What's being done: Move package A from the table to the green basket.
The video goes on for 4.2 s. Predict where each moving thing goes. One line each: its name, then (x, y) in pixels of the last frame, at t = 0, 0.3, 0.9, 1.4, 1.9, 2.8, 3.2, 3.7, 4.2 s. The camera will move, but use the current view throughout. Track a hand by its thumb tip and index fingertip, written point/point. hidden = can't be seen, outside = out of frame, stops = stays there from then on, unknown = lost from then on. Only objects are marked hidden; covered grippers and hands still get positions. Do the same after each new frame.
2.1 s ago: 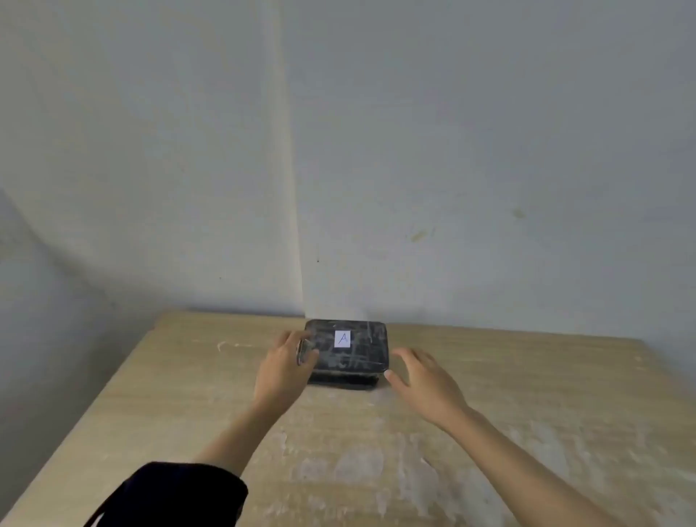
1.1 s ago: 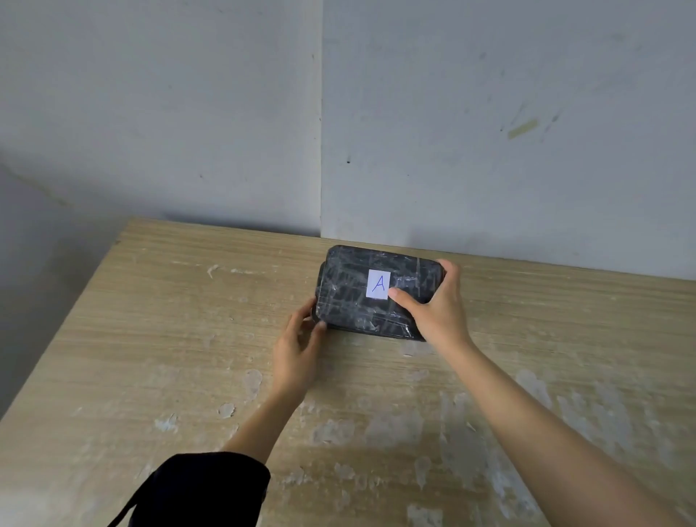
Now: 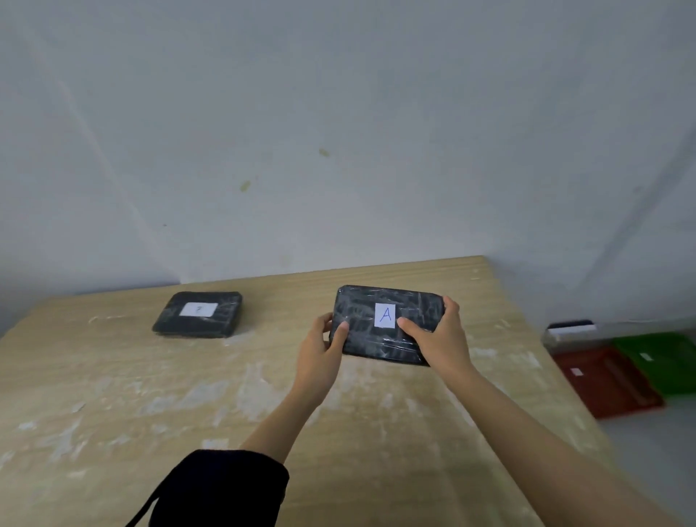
black wrapped package labeled A: (387, 324) (518, 315) outside outside outside outside (694, 373) (668, 375) (661, 376)
left hand: (345, 321)/(337, 311) (467, 304)/(453, 298) (644, 270)/(623, 274) outside outside outside (664, 370)/(649, 367) (649, 373)/(631, 362) (647, 372)/(632, 360)
right hand: (398, 317)/(441, 292) (520, 311)/(557, 293) outside outside outside outside (695, 372)/(695, 366) (670, 373)/(671, 366) (664, 373)/(666, 366)

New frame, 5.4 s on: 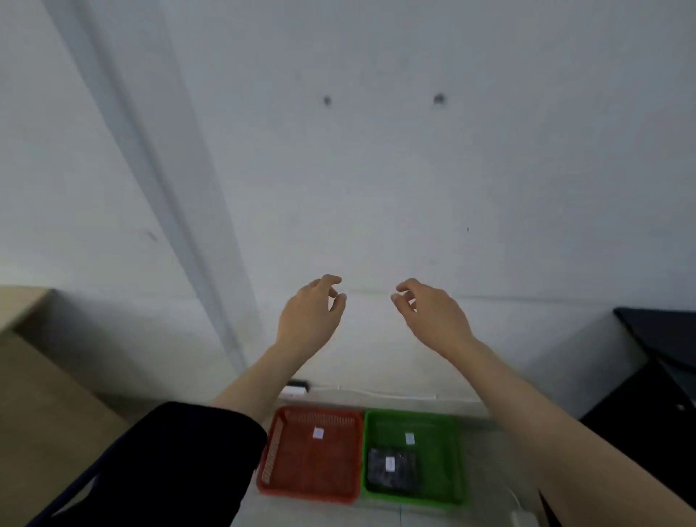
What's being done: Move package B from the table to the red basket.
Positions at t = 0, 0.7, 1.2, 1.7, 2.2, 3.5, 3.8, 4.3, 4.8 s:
left hand: (341, 291)/(339, 278) outside outside outside outside outside outside outside outside
right hand: (395, 291)/(397, 287) outside outside outside outside outside outside outside outside

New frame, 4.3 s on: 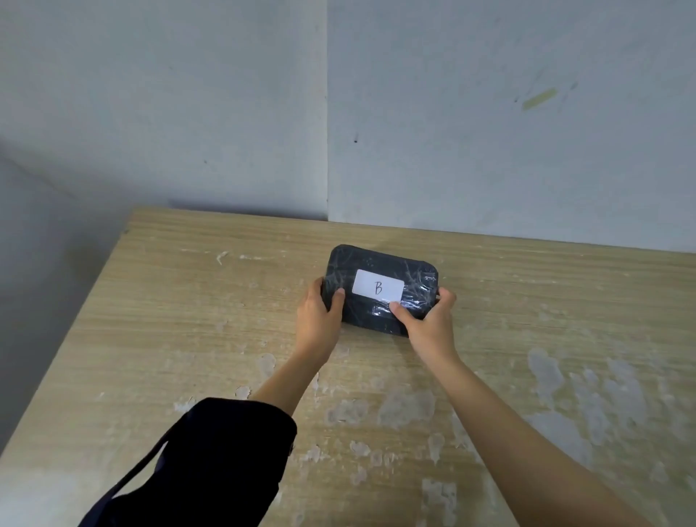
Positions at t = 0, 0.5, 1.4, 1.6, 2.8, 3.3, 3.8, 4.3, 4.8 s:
black wrapped package labeled B: (381, 290) (511, 335) outside outside outside outside outside outside outside
left hand: (339, 287)/(327, 278) (463, 316)/(437, 314) outside outside outside outside outside outside/(692, 384) (688, 383)/(681, 370)
right hand: (392, 303)/(429, 286) (524, 345)/(563, 319) outside outside outside outside outside outside outside

